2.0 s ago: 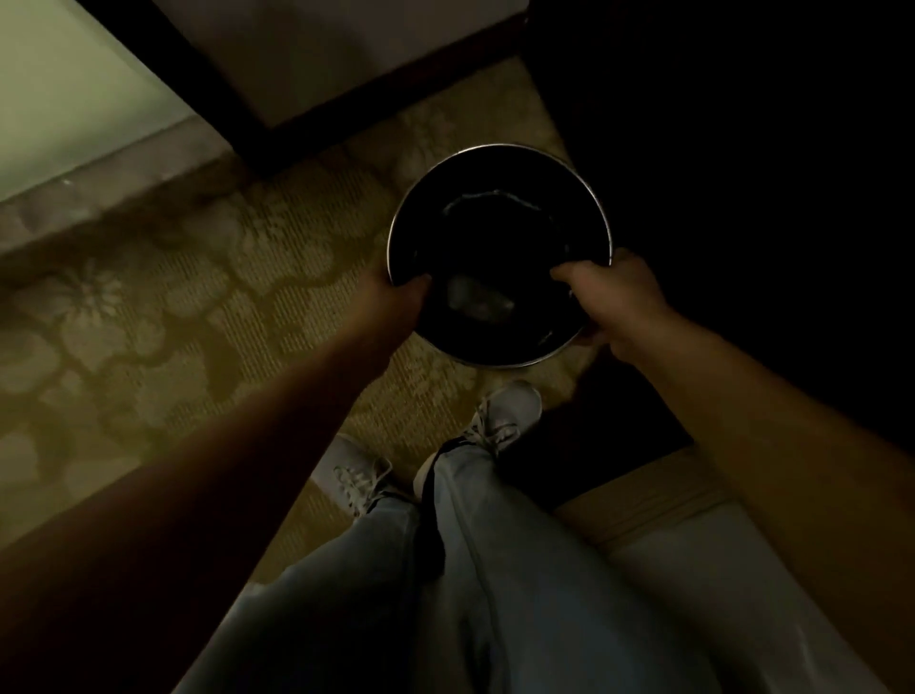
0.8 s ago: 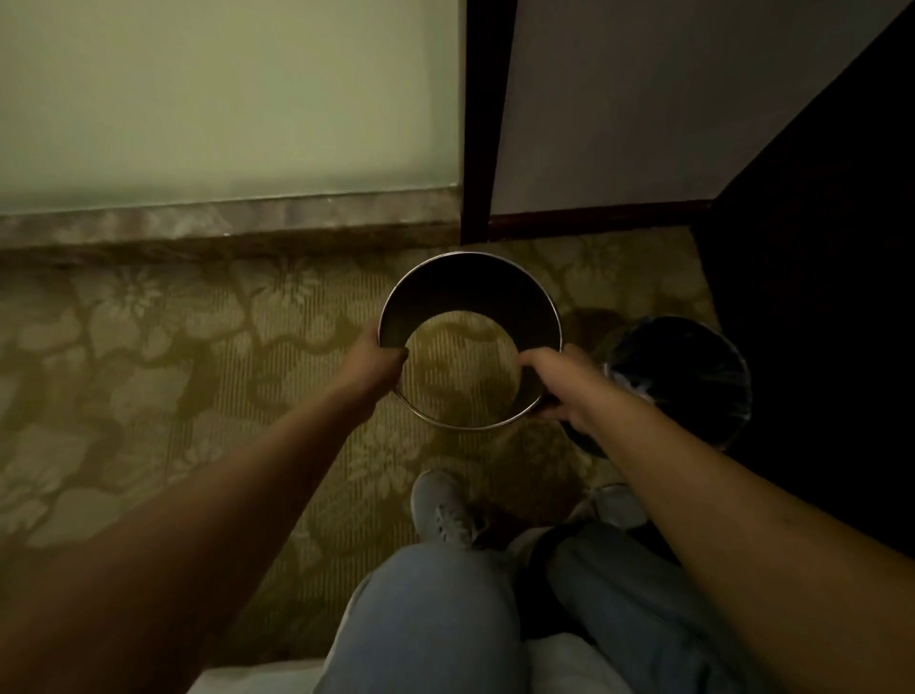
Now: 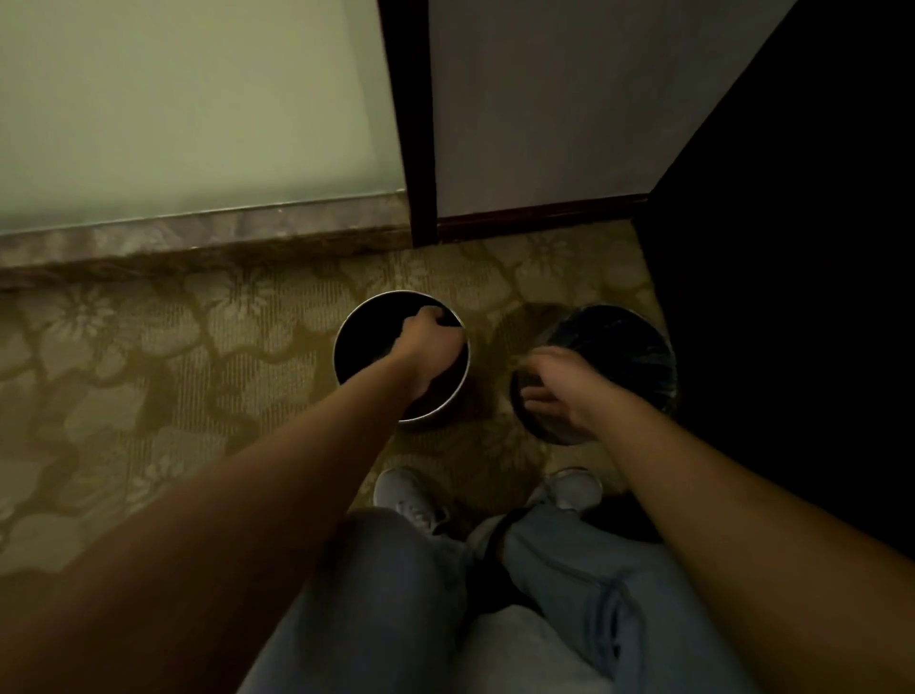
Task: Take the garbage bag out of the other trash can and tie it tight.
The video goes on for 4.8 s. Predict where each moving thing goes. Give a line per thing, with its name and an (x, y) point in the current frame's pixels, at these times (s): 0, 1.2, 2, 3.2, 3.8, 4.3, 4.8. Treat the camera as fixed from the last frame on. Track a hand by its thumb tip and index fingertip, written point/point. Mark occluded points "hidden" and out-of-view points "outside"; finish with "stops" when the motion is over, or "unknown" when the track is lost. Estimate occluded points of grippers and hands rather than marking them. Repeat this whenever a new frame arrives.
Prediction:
clear garbage bag with white waste: (612, 363) (605, 375) (587, 370) (683, 358) outside hidden hidden
left hand: (461, 331)/(442, 313) (540, 364)/(544, 366) (544, 344)/(528, 342) (615, 305)/(635, 313) unknown
right hand: (525, 360)/(529, 353) (662, 384)/(666, 394) (611, 360)/(622, 357) (757, 298)/(721, 285) unknown

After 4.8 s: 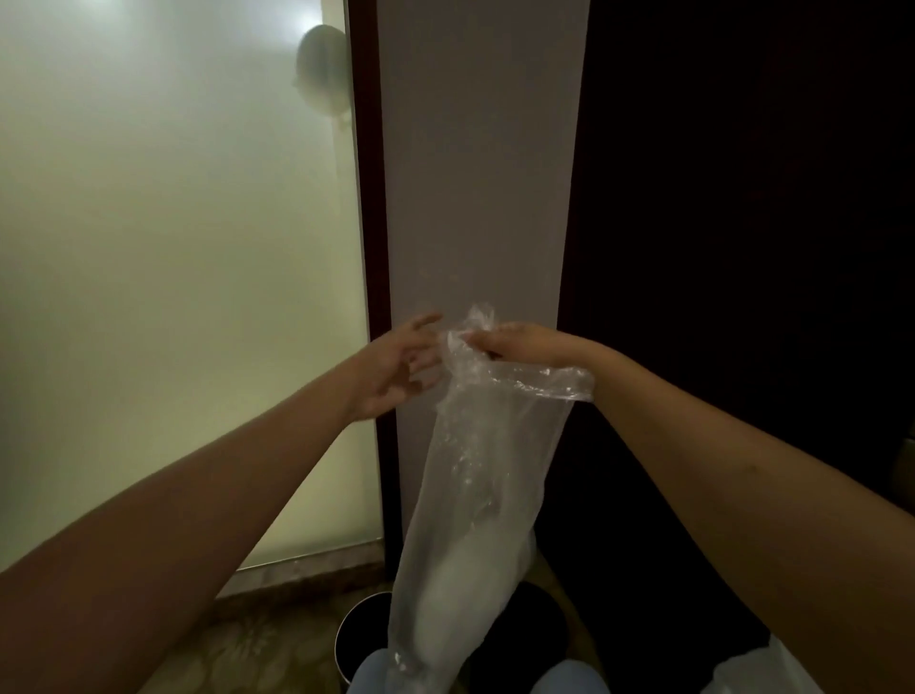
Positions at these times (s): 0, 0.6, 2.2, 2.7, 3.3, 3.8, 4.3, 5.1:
clear garbage bag with white waste: (472, 515) (481, 507) hidden (474, 413) (451, 466) (429, 478) (449, 444) (460, 459)
left hand: (452, 338)/(452, 315) (528, 420)/(529, 432) unknown
right hand: (464, 335)/(471, 364) (517, 323)/(512, 333) unknown

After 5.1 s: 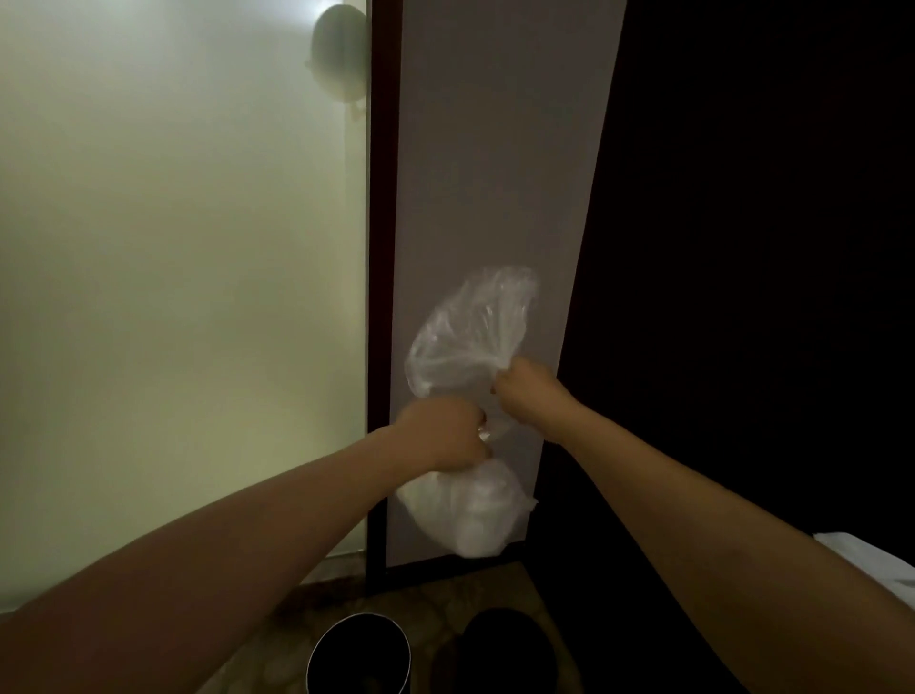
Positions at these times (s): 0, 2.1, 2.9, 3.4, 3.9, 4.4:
clear garbage bag with white waste: (467, 494) (506, 535) (466, 466) (457, 496) (432, 496) (435, 476)
left hand: (491, 454)/(473, 451) (508, 482)/(510, 496) (487, 391)/(485, 422) (470, 429)/(462, 447) (479, 359)/(476, 385) (465, 402)/(476, 420)
right hand: (504, 378)/(500, 393) (519, 468)/(522, 473) (498, 370)/(499, 372) (480, 399)/(478, 392) (453, 407)/(454, 405) (472, 409)/(467, 401)

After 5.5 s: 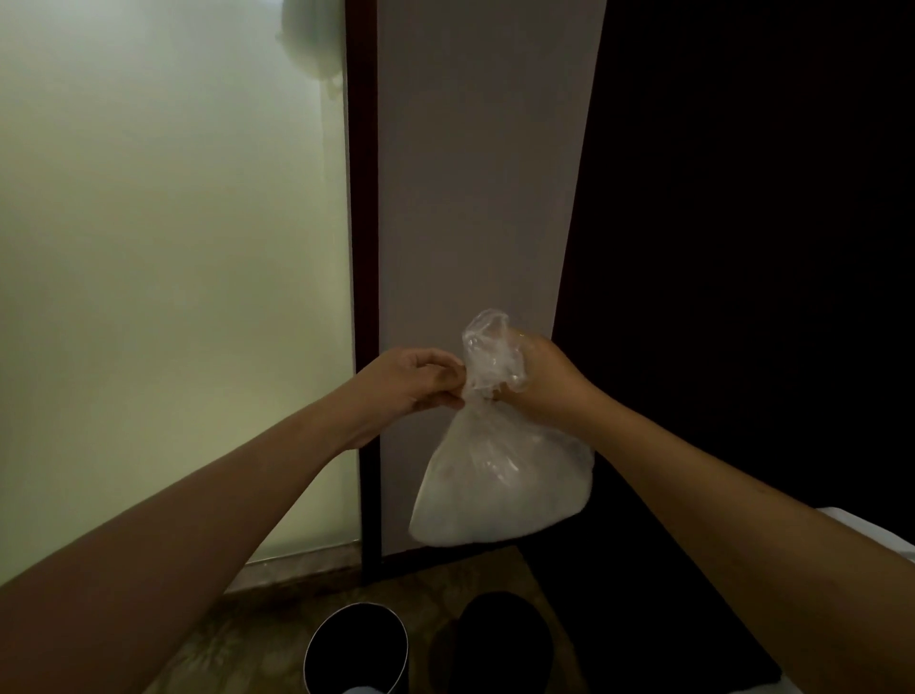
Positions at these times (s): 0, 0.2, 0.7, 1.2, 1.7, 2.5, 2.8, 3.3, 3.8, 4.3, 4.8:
clear garbage bag with white waste: (496, 465) (496, 469) (500, 484) (483, 469) (462, 450) (461, 487) (417, 497) (310, 546) (208, 551) outside outside
left hand: (462, 376)/(471, 378) (470, 387)/(480, 386) (459, 416)/(481, 403) (456, 381)/(456, 400) (454, 352)/(456, 373) (446, 351)/(444, 361) (373, 425)/(389, 400) (295, 538)/(298, 535) (193, 564)/(185, 569) outside outside
right hand: (479, 372)/(490, 378) (483, 378)/(491, 378) (476, 399)/(482, 387) (464, 404)/(462, 364) (437, 448)/(454, 412) (448, 401)/(445, 415) (377, 406)/(379, 443) (284, 500)/(294, 522) (197, 520)/(212, 538) outside outside

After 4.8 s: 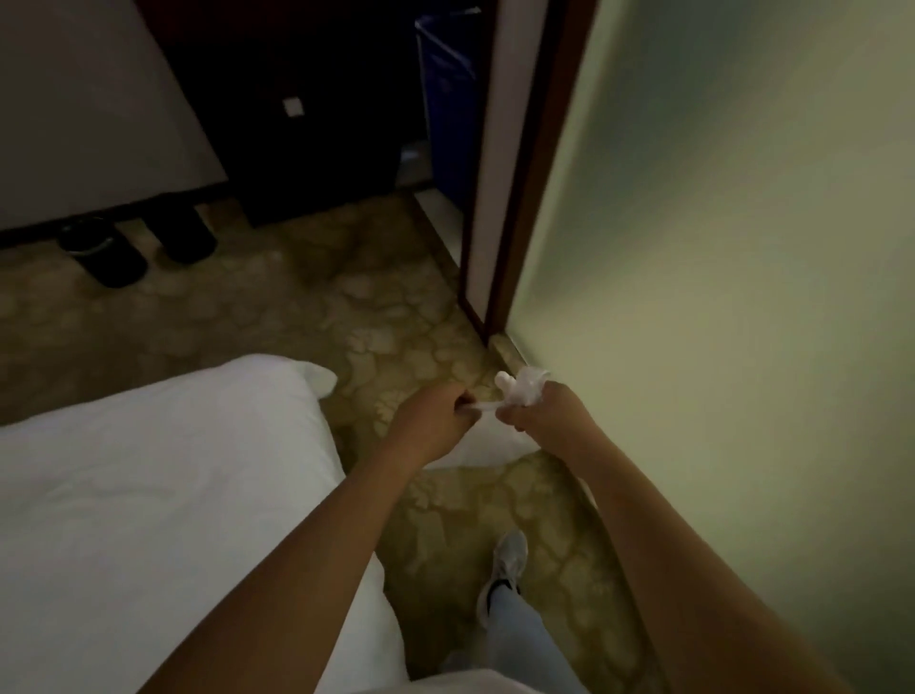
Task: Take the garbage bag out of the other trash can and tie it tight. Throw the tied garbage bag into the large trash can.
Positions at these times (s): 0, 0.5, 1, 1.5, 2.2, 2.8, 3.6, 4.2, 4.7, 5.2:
clear garbage bag with white waste: (490, 432) (375, 252) (345, 131) (328, 23) outside outside (488, 7) hidden hidden hidden
left hand: (481, 406)/(478, 404) (363, 230)/(358, 236) (330, 96)/(325, 101) outside/(317, 4) outside outside (486, 7)/(483, 5) (484, 9)/(485, 12) outside outside
right hand: (497, 415)/(512, 410) (388, 228)/(394, 222) (357, 104)/(358, 104) (339, 4)/(345, 1) outside outside (492, 5)/(492, 13) (496, 19)/(497, 26) outside outside/(284, 1)

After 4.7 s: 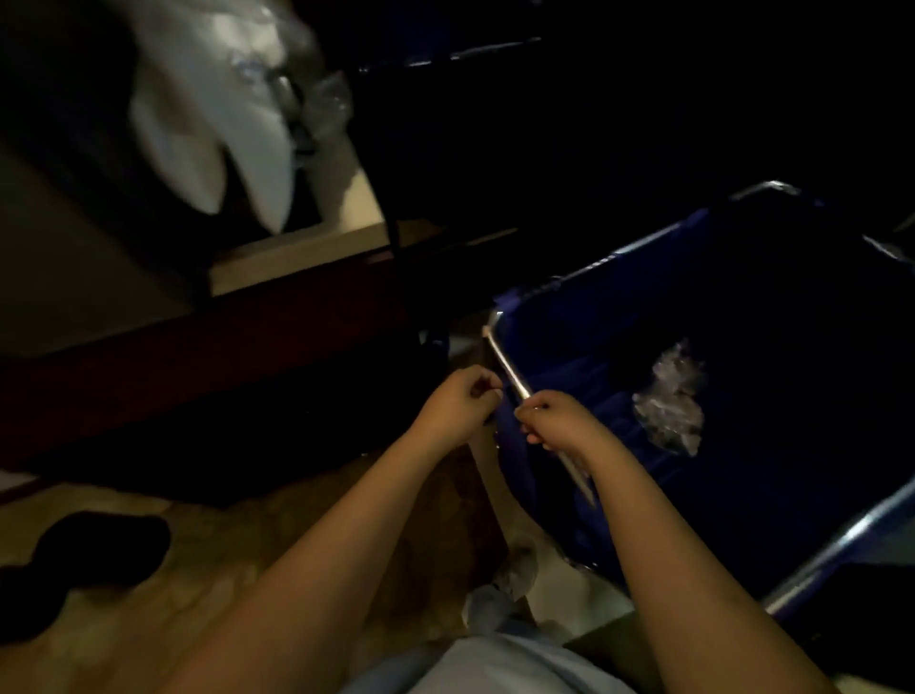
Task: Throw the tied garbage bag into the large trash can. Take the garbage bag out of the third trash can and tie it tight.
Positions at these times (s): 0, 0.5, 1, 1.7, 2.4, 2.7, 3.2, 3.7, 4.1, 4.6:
left hand: (500, 392)/(502, 389) (42, 628)/(53, 611) outside outside outside outside outside outside outside outside
right hand: (522, 414)/(517, 417) (96, 636)/(102, 636) outside outside outside outside outside outside outside outside

